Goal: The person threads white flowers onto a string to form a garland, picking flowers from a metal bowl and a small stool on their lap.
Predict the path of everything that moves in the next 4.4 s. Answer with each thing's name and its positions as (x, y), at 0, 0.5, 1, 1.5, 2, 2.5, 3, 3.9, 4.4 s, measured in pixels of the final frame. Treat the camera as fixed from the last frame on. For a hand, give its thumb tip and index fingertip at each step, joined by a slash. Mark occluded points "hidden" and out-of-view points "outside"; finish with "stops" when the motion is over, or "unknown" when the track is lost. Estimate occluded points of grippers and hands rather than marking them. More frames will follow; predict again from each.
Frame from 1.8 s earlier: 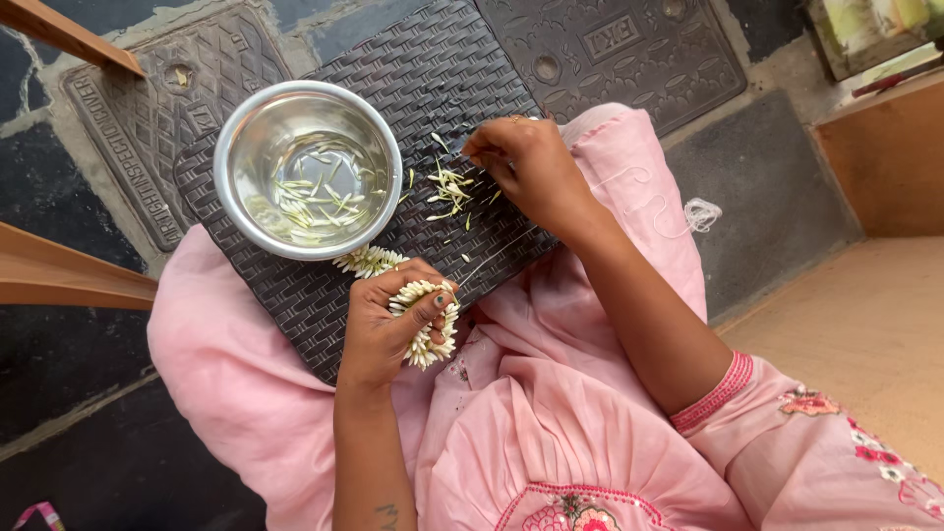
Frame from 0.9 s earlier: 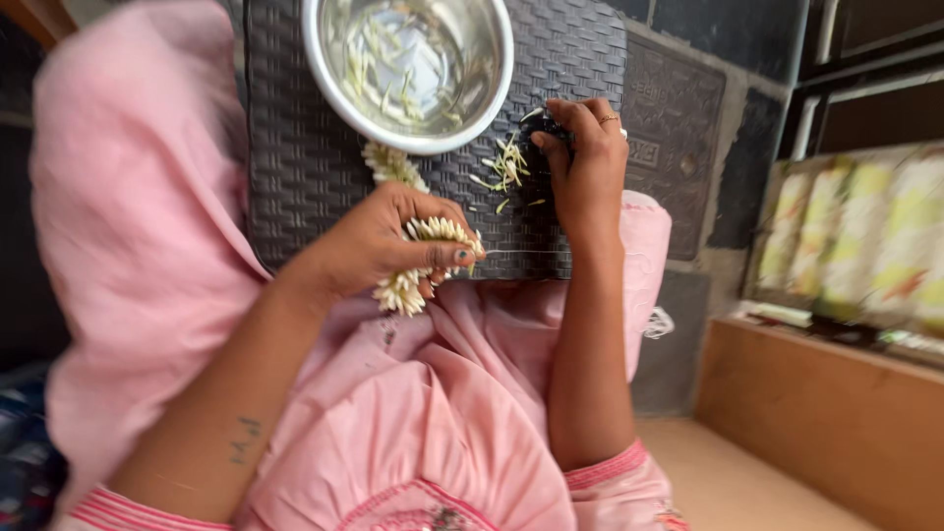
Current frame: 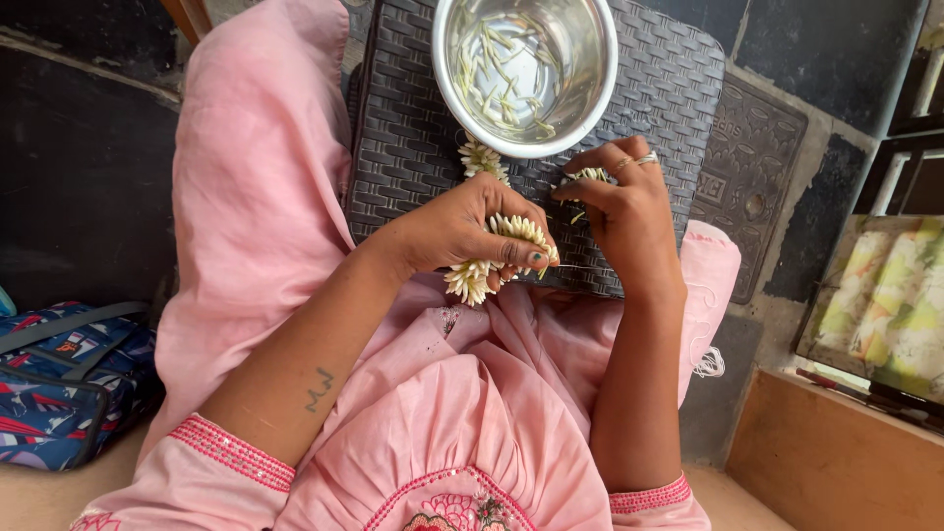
white flower garland: (494, 243) (499, 239) (505, 239) (507, 227) (513, 231) (515, 227) (518, 227) (521, 224) (530, 222)
white thread: (583, 268) (593, 256) (592, 254) (590, 235) (614, 247) (620, 242) (621, 238) (623, 239) (713, 257)
small bunch of white buds: hidden hidden hidden hidden hidden hidden hidden (609, 139) (568, 188)
left hand: (541, 263)/(547, 263) (543, 249)/(549, 251) (551, 248)/(556, 250) (548, 215)/(554, 217) (556, 228)/(560, 229) (558, 227)/(562, 230) (561, 230)/(563, 232) (565, 221)/(562, 227) (554, 181)/(558, 176)
right hand: (589, 204)/(558, 191) (589, 171)/(581, 163) (582, 180)/(567, 172) (600, 177)/(603, 161) (636, 123)/(626, 110) (652, 151)/(633, 136) (625, 124)/(626, 117) (619, 141)/(622, 126) (581, 206)/(588, 188)

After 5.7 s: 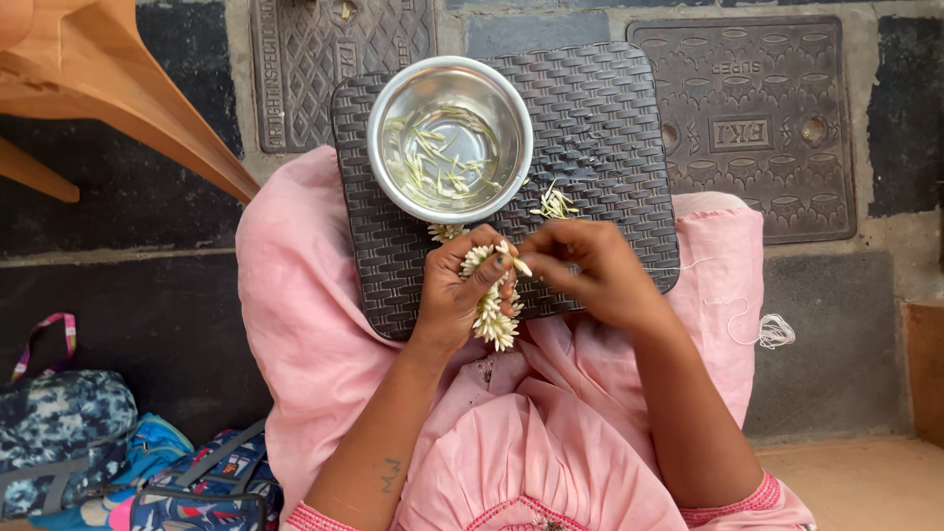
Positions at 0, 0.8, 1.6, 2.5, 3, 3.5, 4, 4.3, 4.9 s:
white thread: (693, 265) (665, 257) (543, 235) (539, 248) (550, 254) (545, 251) (536, 245) (534, 253) (534, 256)
left hand: (504, 258)/(512, 257) (495, 254)/(498, 244) (505, 262)/(505, 256) (517, 276)/(526, 273) (518, 270)/(518, 241) (514, 277)/(514, 262) (515, 270)/(518, 258) (509, 268)/(509, 246) (502, 259)/(512, 249)
right hand: (523, 263)/(519, 255) (525, 264)/(522, 253) (553, 231)/(553, 239) (533, 252)/(540, 242) (568, 231)/(581, 257) (535, 253)/(533, 223) (525, 262)/(518, 252) (521, 275)/(506, 263) (540, 262)/(537, 250)

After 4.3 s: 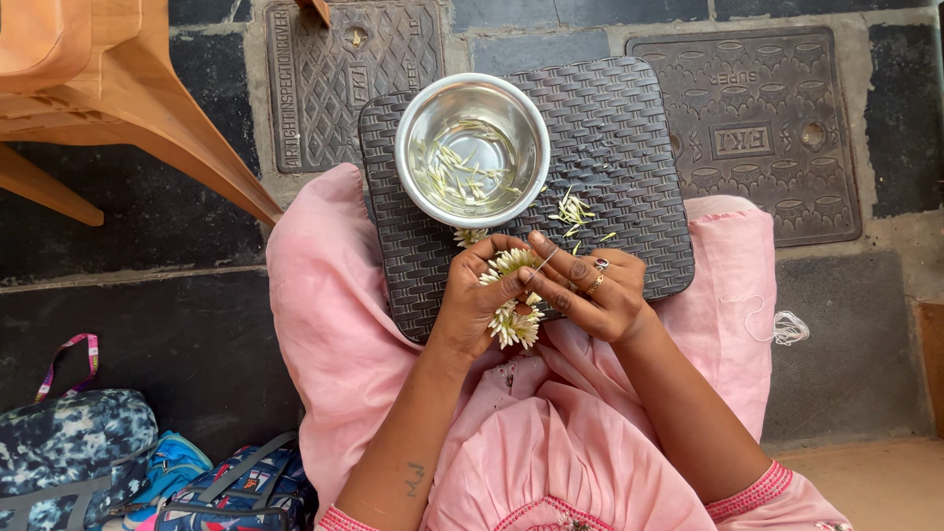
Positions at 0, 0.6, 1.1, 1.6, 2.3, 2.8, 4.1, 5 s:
white thread: (549, 255) (548, 258) (617, 247) (591, 264) (587, 268) (604, 258) (594, 260) (672, 245)
small bunch of white buds: hidden hidden hidden hidden hidden hidden (568, 206) (539, 262)
left hand: (525, 270)/(524, 250) (517, 262)/(526, 253) (538, 285)/(545, 275) (543, 297)/(551, 287) (547, 300)/(554, 288) (546, 299)/(553, 289) (548, 290)/(553, 282) (537, 271)/(540, 268)
right hand: (537, 276)/(523, 264) (555, 264)/(552, 252) (677, 220)/(679, 206) (601, 219)/(606, 215) (579, 215)/(588, 205) (616, 199)/(622, 196) (574, 198)/(572, 191) (552, 262)/(559, 253)

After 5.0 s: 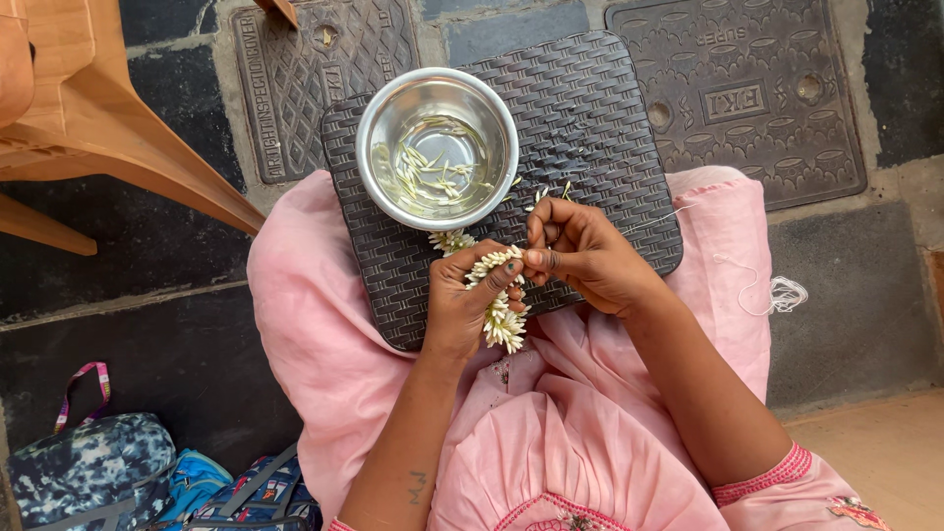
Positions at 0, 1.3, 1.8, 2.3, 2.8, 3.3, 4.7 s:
white thread: (649, 223) (570, 257) (573, 253) (583, 251) (583, 250) (586, 249) (575, 257)
left hand: (514, 263)/(518, 259) (517, 268)/(520, 266) (522, 273)/(524, 272) (524, 275)/(526, 275) stops
right hand: (528, 253)/(535, 242) (552, 209)/(540, 190) (567, 178)/(573, 170) (596, 176)/(584, 170) (602, 175)/(592, 164) (609, 178)/(594, 163) (569, 186)/(559, 180)

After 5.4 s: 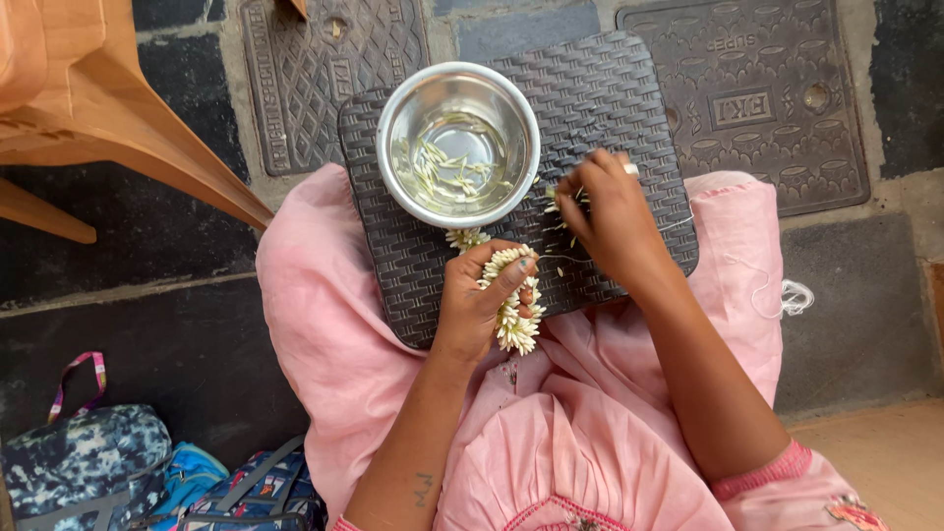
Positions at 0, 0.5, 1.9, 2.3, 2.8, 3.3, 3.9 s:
white thread: (572, 258) (669, 228) (605, 256) (602, 250) (560, 241) (564, 247) (543, 257)
small bunch of white buds: (556, 196) (524, 250) hidden hidden hidden hidden hidden
left hand: (525, 262)/(530, 258) (517, 255)/(520, 247) (508, 260)/(510, 252) (530, 281)/(538, 279) (525, 273)/(530, 256) (528, 277)/(521, 266) (529, 283)/(518, 265)
right hand: (564, 198)/(569, 189) (538, 261)/(539, 253) (582, 243)/(570, 261) (544, 254)/(553, 245) (571, 228)/(585, 232) (556, 243)/(551, 219) (542, 290)/(523, 272)

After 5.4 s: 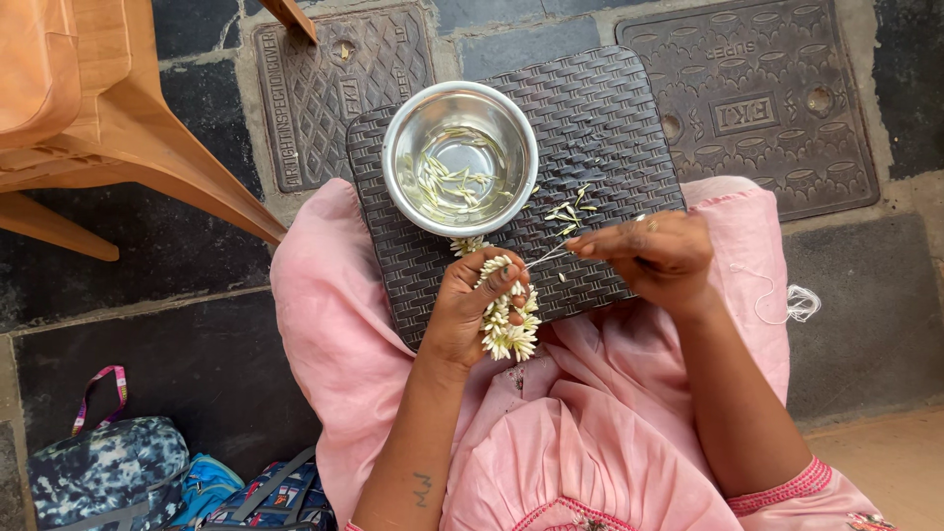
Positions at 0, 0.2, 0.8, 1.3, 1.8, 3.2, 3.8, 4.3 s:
white thread: (555, 252) (562, 252) (625, 239) (584, 265) (582, 266) (730, 269) (735, 268) (576, 250)
small bunch of white buds: hidden hidden hidden (565, 213) (558, 210) (528, 246) (528, 254) (526, 254)
left hand: (510, 269)/(518, 265) (520, 273)/(526, 267) (532, 277)/(537, 271) (546, 287)/(551, 280) (547, 287)/(550, 280) (517, 257)/(520, 250) (523, 266)/(527, 253) (518, 265)/(521, 258)
right hand: (605, 242)/(593, 250) (624, 236)/(594, 235) (750, 174)/(731, 169) (576, 220)/(583, 211) (572, 212)/(577, 205) (541, 249)/(536, 248) (543, 256)/(547, 247) (544, 258)/(540, 250)

